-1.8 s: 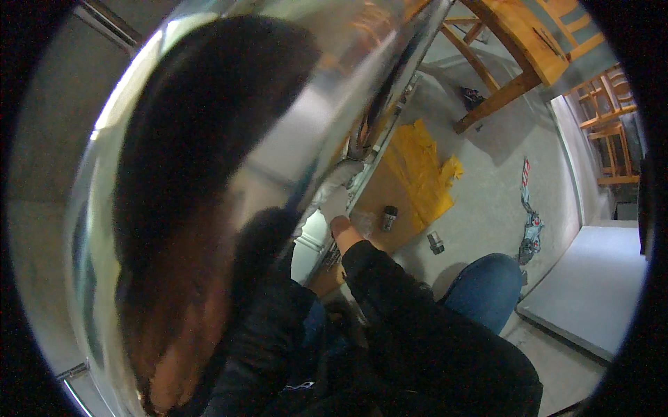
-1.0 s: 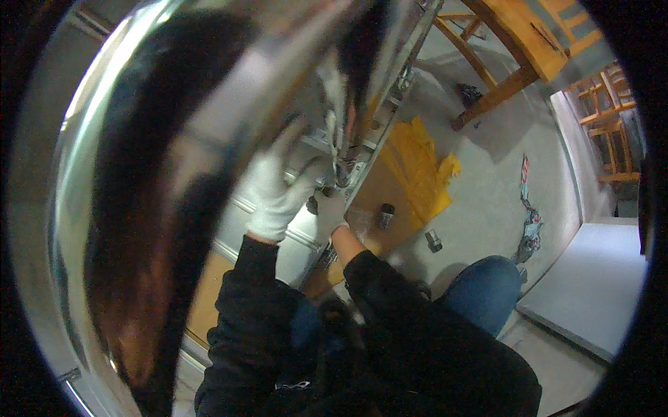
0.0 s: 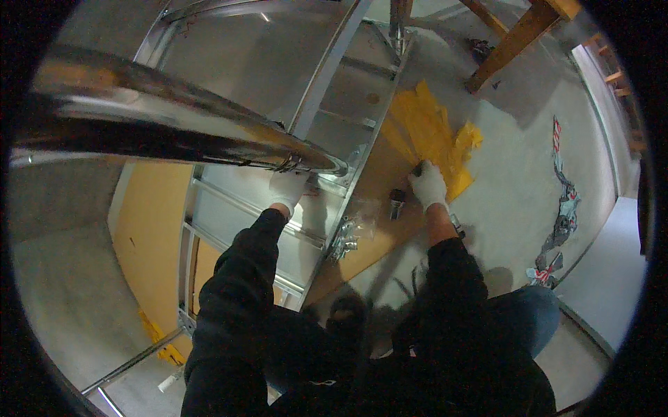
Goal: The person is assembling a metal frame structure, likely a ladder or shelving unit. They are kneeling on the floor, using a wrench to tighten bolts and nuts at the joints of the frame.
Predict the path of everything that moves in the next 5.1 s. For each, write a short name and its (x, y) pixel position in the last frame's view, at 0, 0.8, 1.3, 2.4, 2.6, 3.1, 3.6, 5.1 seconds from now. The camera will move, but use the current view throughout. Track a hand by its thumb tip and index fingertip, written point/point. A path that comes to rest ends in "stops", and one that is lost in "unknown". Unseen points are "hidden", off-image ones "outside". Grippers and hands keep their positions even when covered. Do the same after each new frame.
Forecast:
left hand: (309, 173)/(305, 166) (316, 175)/(316, 170) (317, 185)/(317, 179) (305, 177)/(302, 173) (308, 170)/(305, 165) (305, 171)/(300, 167) (304, 175)/(300, 171) (319, 178)/(312, 172)
right hand: (415, 176)/(423, 170) (408, 186)/(416, 180) (413, 184)/(416, 179) (411, 185)/(416, 179) (413, 185)/(417, 179) (411, 183)/(414, 178) (410, 187)/(415, 178) (411, 189)/(418, 176)

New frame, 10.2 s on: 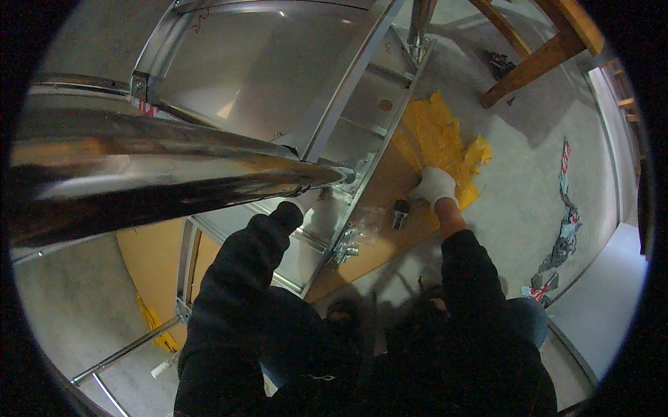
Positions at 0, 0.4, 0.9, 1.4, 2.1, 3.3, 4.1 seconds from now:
left hand: (314, 181)/(310, 176) (313, 185)/(309, 178) (318, 183)/(315, 180) (326, 185)/(321, 179) (324, 182)/(316, 176) (314, 176)/(309, 171) (313, 166)/(304, 164)

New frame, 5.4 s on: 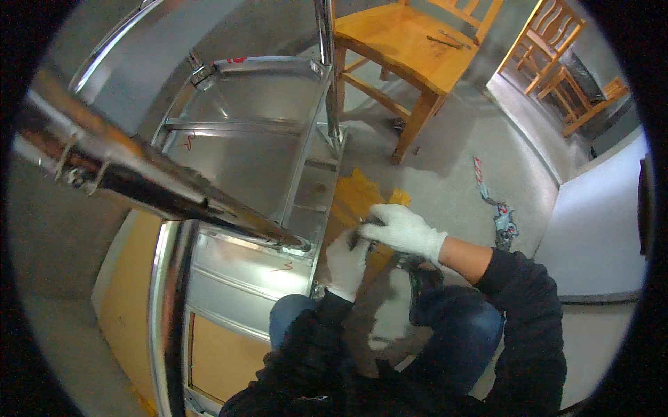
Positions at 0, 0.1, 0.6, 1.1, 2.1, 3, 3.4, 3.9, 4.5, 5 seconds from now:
wooden chair: (407, 47) (407, 47) (407, 47) (414, 63) (415, 44) (422, 43) stops
small metal hex wrench: (364, 221) (360, 209) (384, 136) (427, 141) hidden (420, 151) (404, 105) (397, 110) (348, 139) (345, 140)
left hand: (363, 234)/(360, 227) (362, 224)/(358, 218) (331, 112)/(313, 93) (414, 56)/(407, 63) (424, 43)/(415, 50) (314, 75)/(291, 61) (327, 106)/(318, 83) (328, 101)/(312, 86) (331, 94)/(322, 94) (333, 98)/(320, 98)
right hand: (360, 232)/(374, 225) (357, 218)/(368, 213) (390, 144)/(393, 141) (418, 140)/(413, 139) (442, 84)/(438, 86) (413, 158)/(413, 156) (409, 108)/(404, 109) (390, 111)/(390, 115) (347, 142)/(347, 139) (345, 139)/(347, 139)

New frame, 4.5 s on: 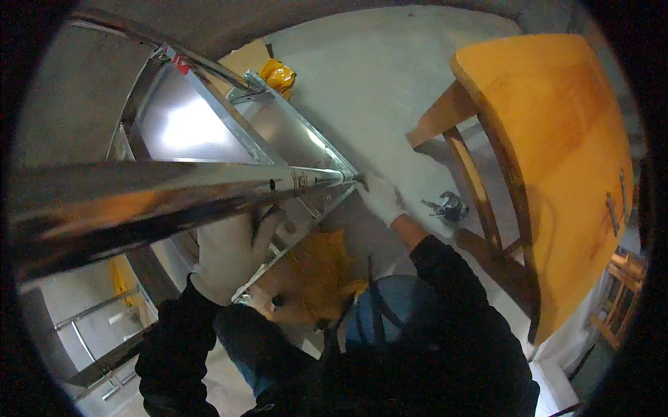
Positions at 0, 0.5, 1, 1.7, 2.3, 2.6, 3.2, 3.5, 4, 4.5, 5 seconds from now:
small metal hex wrench: (360, 178) (359, 174) (357, 167) (349, 165) (351, 174) (351, 162) (354, 175) (360, 174) (343, 163) (351, 177) (349, 180)
left hand: (276, 212)/(268, 196) (280, 215)/(268, 197) (281, 204)/(260, 160) (281, 204)/(259, 161) (282, 203)/(258, 174) (280, 204)/(257, 173) (280, 204)/(255, 173) (278, 205)/(253, 174) (279, 204)/(256, 175) stops
right hand: (355, 184)/(361, 175) (357, 177)/(364, 173) (358, 178)/(363, 174) (359, 173)/(356, 170) (354, 177)/(358, 175) (360, 173)/(360, 168) (349, 180)/(358, 180) (357, 178)/(359, 171) (350, 164)/(352, 162) (357, 183)/(360, 182) (342, 183)/(344, 187)

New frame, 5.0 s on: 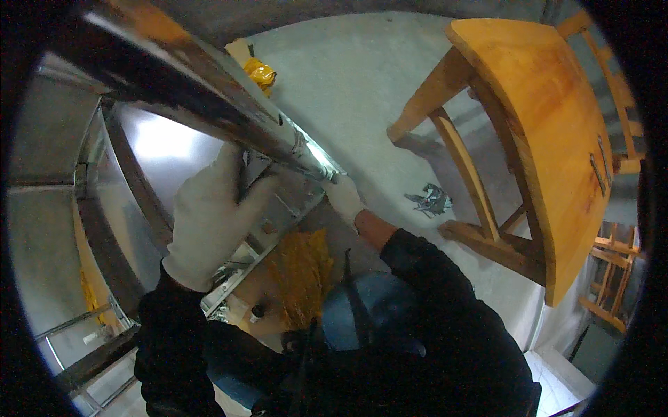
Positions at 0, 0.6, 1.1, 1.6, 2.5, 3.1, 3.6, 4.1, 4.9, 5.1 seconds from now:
small metal hex wrench: (329, 178) (347, 162) (334, 165) (332, 165) (325, 175) (343, 171) (335, 166) stops
right hand: (322, 182)/(324, 186) (347, 168)/(348, 162) (343, 169)/(339, 166) (344, 168)/(342, 166) (325, 172)/(326, 175) (348, 173)/(344, 171) (345, 171)/(343, 170) (343, 170)/(342, 168) (342, 172)/(339, 168) (343, 166)/(342, 165)

